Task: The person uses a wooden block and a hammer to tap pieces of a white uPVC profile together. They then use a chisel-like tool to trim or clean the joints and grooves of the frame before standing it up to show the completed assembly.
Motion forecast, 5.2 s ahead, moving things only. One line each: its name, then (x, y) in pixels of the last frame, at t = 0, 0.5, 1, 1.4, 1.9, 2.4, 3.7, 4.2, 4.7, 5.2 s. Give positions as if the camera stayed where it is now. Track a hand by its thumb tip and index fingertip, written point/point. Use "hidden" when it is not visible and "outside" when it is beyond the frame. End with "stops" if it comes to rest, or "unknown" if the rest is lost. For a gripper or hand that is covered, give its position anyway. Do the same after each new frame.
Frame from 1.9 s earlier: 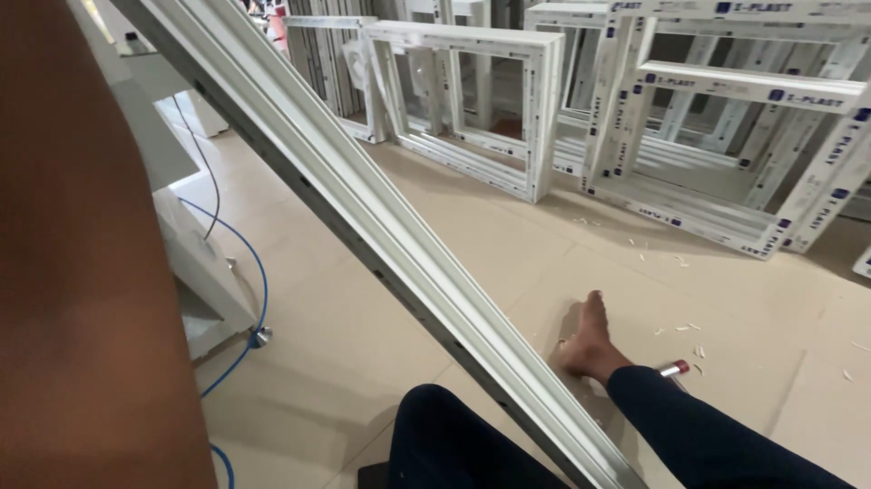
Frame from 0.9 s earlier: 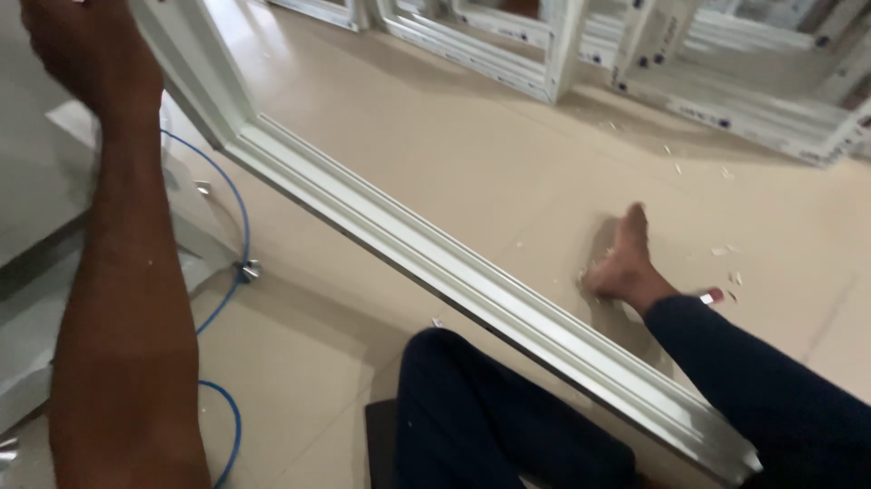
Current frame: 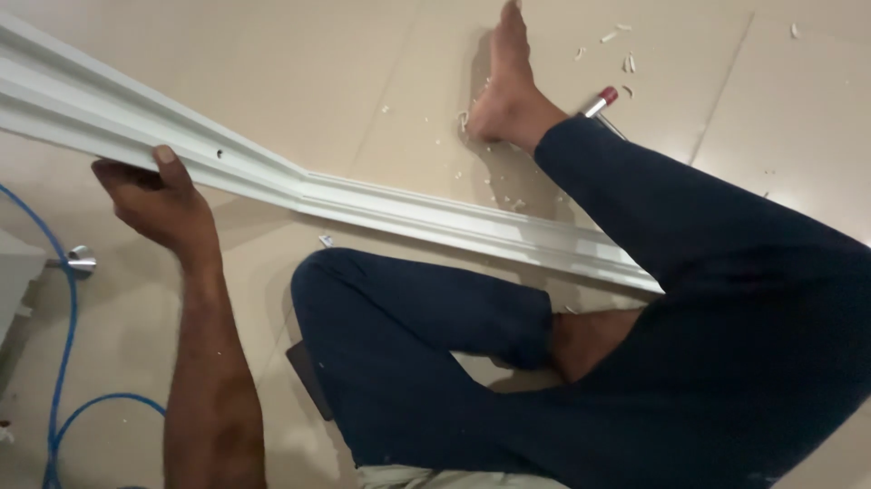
white uPVC window frame: (306, 193) (399, 196) (444, 216) (467, 265) stops
wooden-handled chisel: hidden hidden (615, 281) (597, 307) (611, 312) (591, 310) (589, 315) stops
red-tipped mallet with black grip: (615, 130) (615, 130) (615, 130) (615, 130) (615, 130) (711, 190) (756, 422) (789, 440) (775, 439) outside
left hand: (170, 152)/(139, 156) (345, 153)/(291, 140) (449, 235)/(391, 221) (523, 309)/(459, 290) (634, 325)/(648, 280) (645, 306)/(630, 286) (641, 300)/(615, 304) (640, 307)/(623, 302) (638, 307)/(617, 307) (631, 308)/(619, 304)
right hand: (477, 104)/(514, 8) (537, 137)/(562, 67) (642, 332)/(642, 281) (629, 346)/(615, 308) (655, 349)/(694, 292) (742, 228)/(761, 189) (719, 482)/(755, 434) (736, 480)/(774, 432) (725, 478)/(760, 431) outside/(801, 480)

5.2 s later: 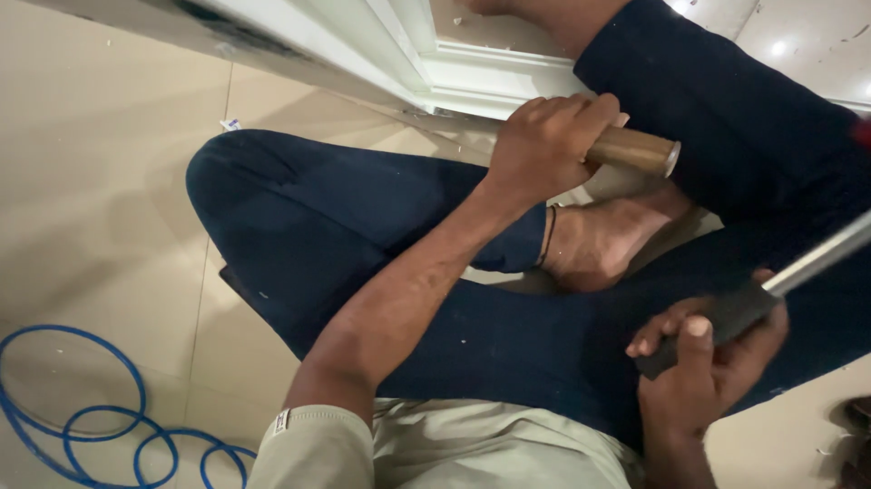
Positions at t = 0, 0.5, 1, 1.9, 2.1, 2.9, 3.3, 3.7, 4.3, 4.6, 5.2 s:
wooden-handled chisel: (561, 137) (563, 139) (555, 136) (594, 138) (586, 136) (571, 125) (575, 135) (572, 131) (576, 149) (574, 138) (570, 144)
red-tipped mallet with black grip: (810, 265) (844, 374) (839, 368) (723, 246) (717, 243) (868, 425) (724, 217) (720, 222) (727, 239) (722, 232) (718, 243)
left hand: (617, 121)/(605, 116) (629, 122)/(600, 125) (614, 117)/(594, 118) (621, 141)/(657, 103) (614, 116)/(659, 104) (597, 127)/(620, 99) (604, 138)/(619, 113) (604, 138)/(611, 111) (610, 154)/(618, 132) (607, 144)/(612, 121) (601, 144)/(607, 125)
right hand: (696, 313)/(754, 283) (744, 363)/(846, 356) (769, 379)/outside (644, 325)/(710, 271) (645, 323)/(706, 270) (789, 389)/outside (657, 296)/(716, 241) (661, 301)/(721, 248) (655, 309)/(717, 258) (656, 305)/(714, 255) (645, 311)/(712, 263)

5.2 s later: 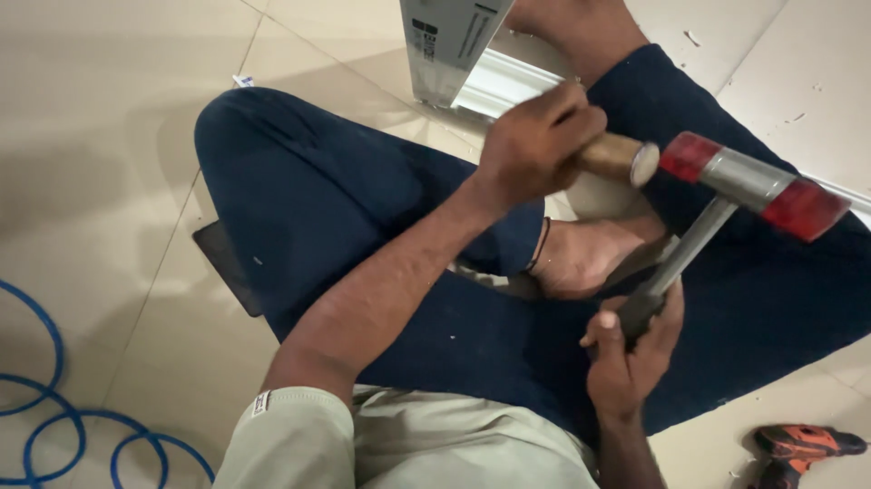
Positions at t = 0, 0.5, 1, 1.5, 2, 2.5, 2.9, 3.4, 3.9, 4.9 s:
wooden-handled chisel: (561, 140) (561, 136) (573, 160) (554, 135) (523, 113) (588, 157) (553, 158) (545, 159) (544, 149) (543, 159)
red-tipped mallet with black grip: (687, 249) (684, 228) (696, 235) (707, 235) (713, 232) (699, 227) (697, 224) (707, 223) (720, 235) (672, 266)
left hand: (588, 145)/(600, 125) (587, 144)/(600, 122) (610, 166)/(614, 149) (581, 143)/(593, 117) (555, 121)/(569, 94) (653, 195)/(660, 136) (605, 198)/(626, 138) (593, 192)/(613, 139) (596, 178)/(612, 126) (597, 176)/(612, 151)
right hand: (608, 311)/(673, 271) (611, 300)/(670, 257) (619, 301)/(677, 256) (631, 301)/(686, 258) (629, 301)/(687, 258) (629, 299)/(676, 250) (627, 298)/(674, 250) (634, 293)/(682, 248) (644, 310)/(700, 266) (601, 337)/(653, 286)

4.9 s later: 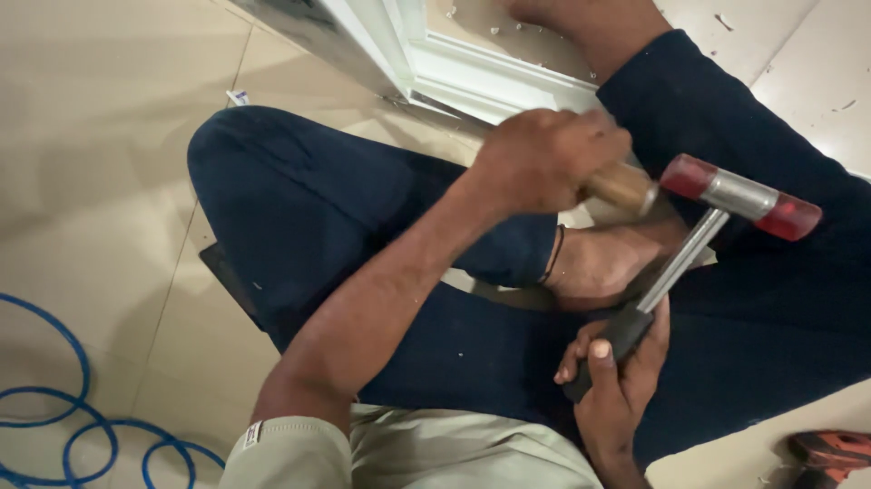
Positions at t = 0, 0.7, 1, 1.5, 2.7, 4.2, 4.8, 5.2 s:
wooden-handled chisel: (542, 152) (547, 133) (549, 126) (541, 127) (560, 121) (549, 96) stops
red-tipped mallet with black grip: (678, 265) (676, 262) (685, 265) (659, 279) (791, 384) (669, 249) (758, 347) (677, 239)
left hand: (599, 169)/(614, 144) (600, 158)/(617, 118) (607, 151)/(618, 110) (601, 154)/(609, 120) (618, 149)/(633, 104) (614, 120)/(634, 81) (611, 124)/(630, 82) (618, 132)/(634, 92)
right hand: (600, 338)/(658, 285) (605, 333)/(659, 280) (615, 336)/(675, 287) (579, 343)/(641, 290) (675, 367)/(782, 360) (589, 310)/(658, 261) (651, 338)/(749, 330) (607, 299)/(672, 250)

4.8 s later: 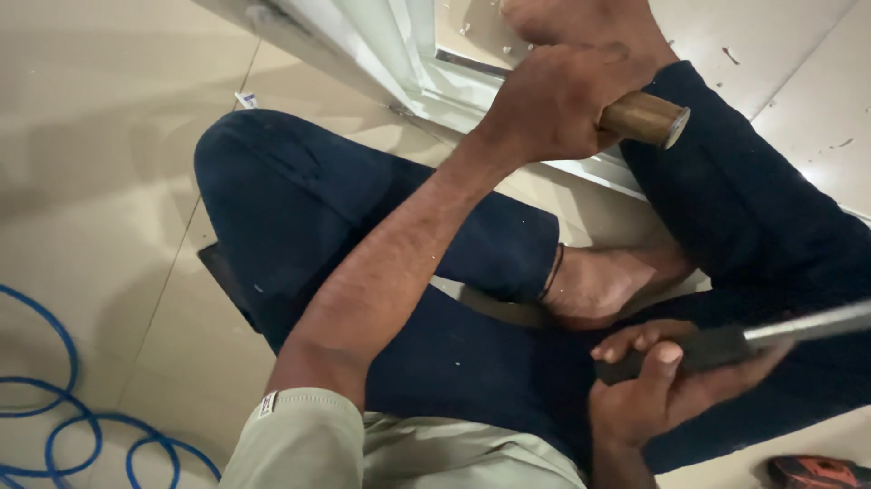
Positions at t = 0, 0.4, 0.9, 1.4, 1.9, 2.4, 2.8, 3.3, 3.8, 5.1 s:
white uPVC window frame: (411, 75) (411, 75) (411, 75) (411, 75) (411, 75) (417, 35) (426, 40) (424, 47) (402, 50) outside
wooden-handled chisel: (565, 94) (567, 96) (558, 97) (552, 117) (591, 73) (580, 74) (570, 92) (563, 108) (603, 96) (548, 133)
red-tipped mallet with black grip: (789, 330) (704, 217) (751, 10) outside outside outside outside outside outside hidden
left hand: (623, 124)/(643, 80) (631, 130)/(648, 87) (611, 132)/(638, 94) (601, 151)/(628, 104) (400, 111)/(388, 70) (315, 30)/outside outside outside (395, 28)/outside outside
right hand: (666, 337)/(766, 331) (621, 298)/(685, 249) (771, 96)/(790, 40) (623, 157)/(653, 122) (654, 113)/(650, 84) (632, 124)/(637, 90) (602, 163)/(606, 121) (566, 166)/(582, 128) (641, 135)/(632, 124) (592, 191)/(575, 130)

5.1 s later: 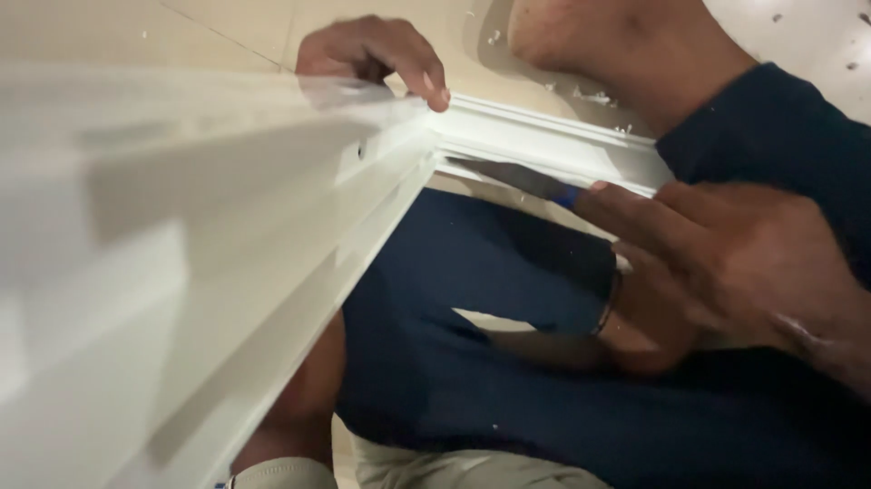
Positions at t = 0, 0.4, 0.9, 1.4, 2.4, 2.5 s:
white uPVC window frame: (388, 156) (385, 138) (381, 142) (384, 138) (390, 135) (391, 135)
wooden-handled chisel: (572, 198) (564, 191) (573, 198) (571, 200) (553, 199) (547, 193)
left hand: (342, 111)/(421, 101) (243, 35)/(425, 97) (258, 7)/(429, 95) (248, 15)/(421, 103) (243, 28)/(423, 107) (249, 25)/(426, 106)
right hand: (636, 259)/(602, 196) (614, 251)/(597, 189) (633, 246)/(604, 194) (623, 249)/(601, 196) (579, 256)/(571, 205) (572, 246)/(564, 198)

